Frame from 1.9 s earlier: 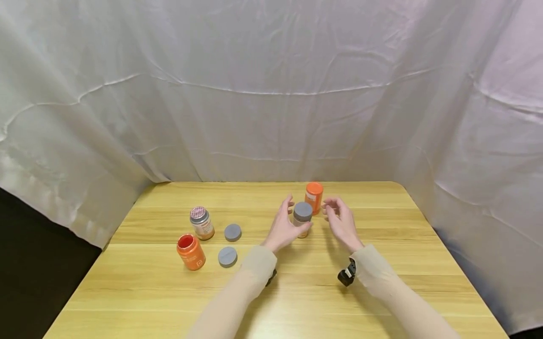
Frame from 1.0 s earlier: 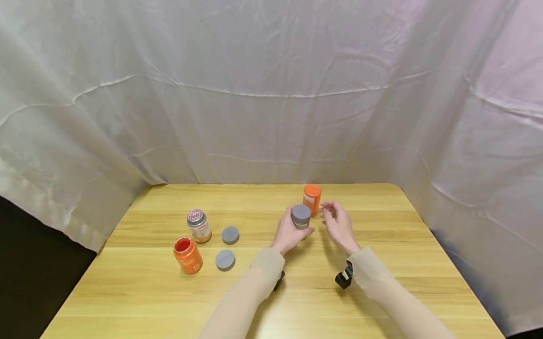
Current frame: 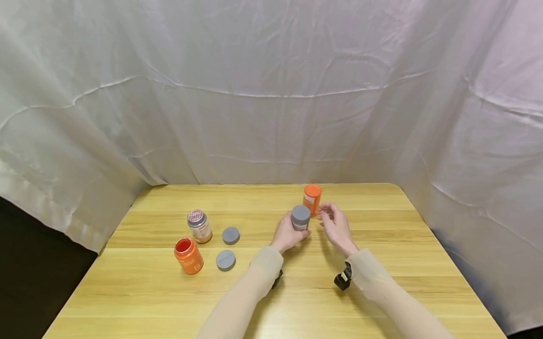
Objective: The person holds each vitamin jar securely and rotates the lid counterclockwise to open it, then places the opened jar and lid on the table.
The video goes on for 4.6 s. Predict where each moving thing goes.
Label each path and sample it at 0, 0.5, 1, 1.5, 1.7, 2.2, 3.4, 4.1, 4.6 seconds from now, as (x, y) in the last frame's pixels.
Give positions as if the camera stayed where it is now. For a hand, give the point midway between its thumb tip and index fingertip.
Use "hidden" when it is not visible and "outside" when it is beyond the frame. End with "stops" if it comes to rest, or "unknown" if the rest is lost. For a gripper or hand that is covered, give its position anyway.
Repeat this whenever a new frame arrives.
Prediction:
gray vitamin jar with white label: (300, 226) (293, 227) (287, 226) (283, 228) stops
gray round jar lid: (300, 214) (295, 215) (292, 215) (290, 217) stops
left hand: (306, 223) (302, 224) (297, 227) (292, 230) (291, 230) (290, 230) (286, 231) stops
right hand: (322, 209) (318, 210) (314, 211) (305, 209) (301, 208) (292, 209) (286, 214) stops

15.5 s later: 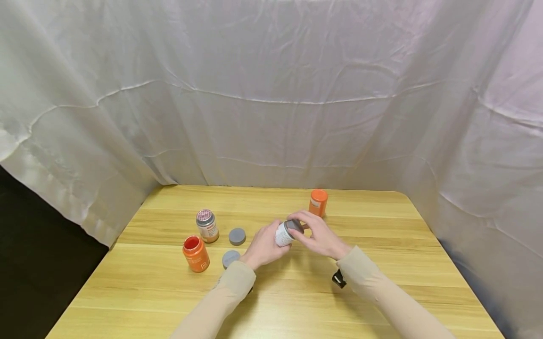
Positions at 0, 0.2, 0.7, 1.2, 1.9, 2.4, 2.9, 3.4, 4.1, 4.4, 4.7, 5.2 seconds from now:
right hand: (289, 227) (289, 225) (290, 219) (293, 223) (293, 225) (293, 226) (294, 227) (293, 229) (292, 231) (292, 231) (292, 223) (293, 216)

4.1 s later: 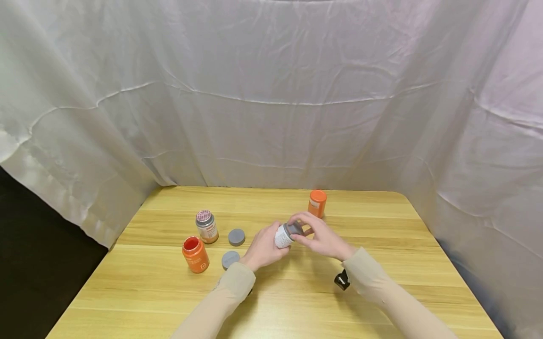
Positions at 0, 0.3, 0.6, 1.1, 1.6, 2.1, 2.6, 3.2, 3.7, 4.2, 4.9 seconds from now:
right hand: (291, 231) (291, 231) (291, 224) (292, 216) (293, 221) (292, 225) stops

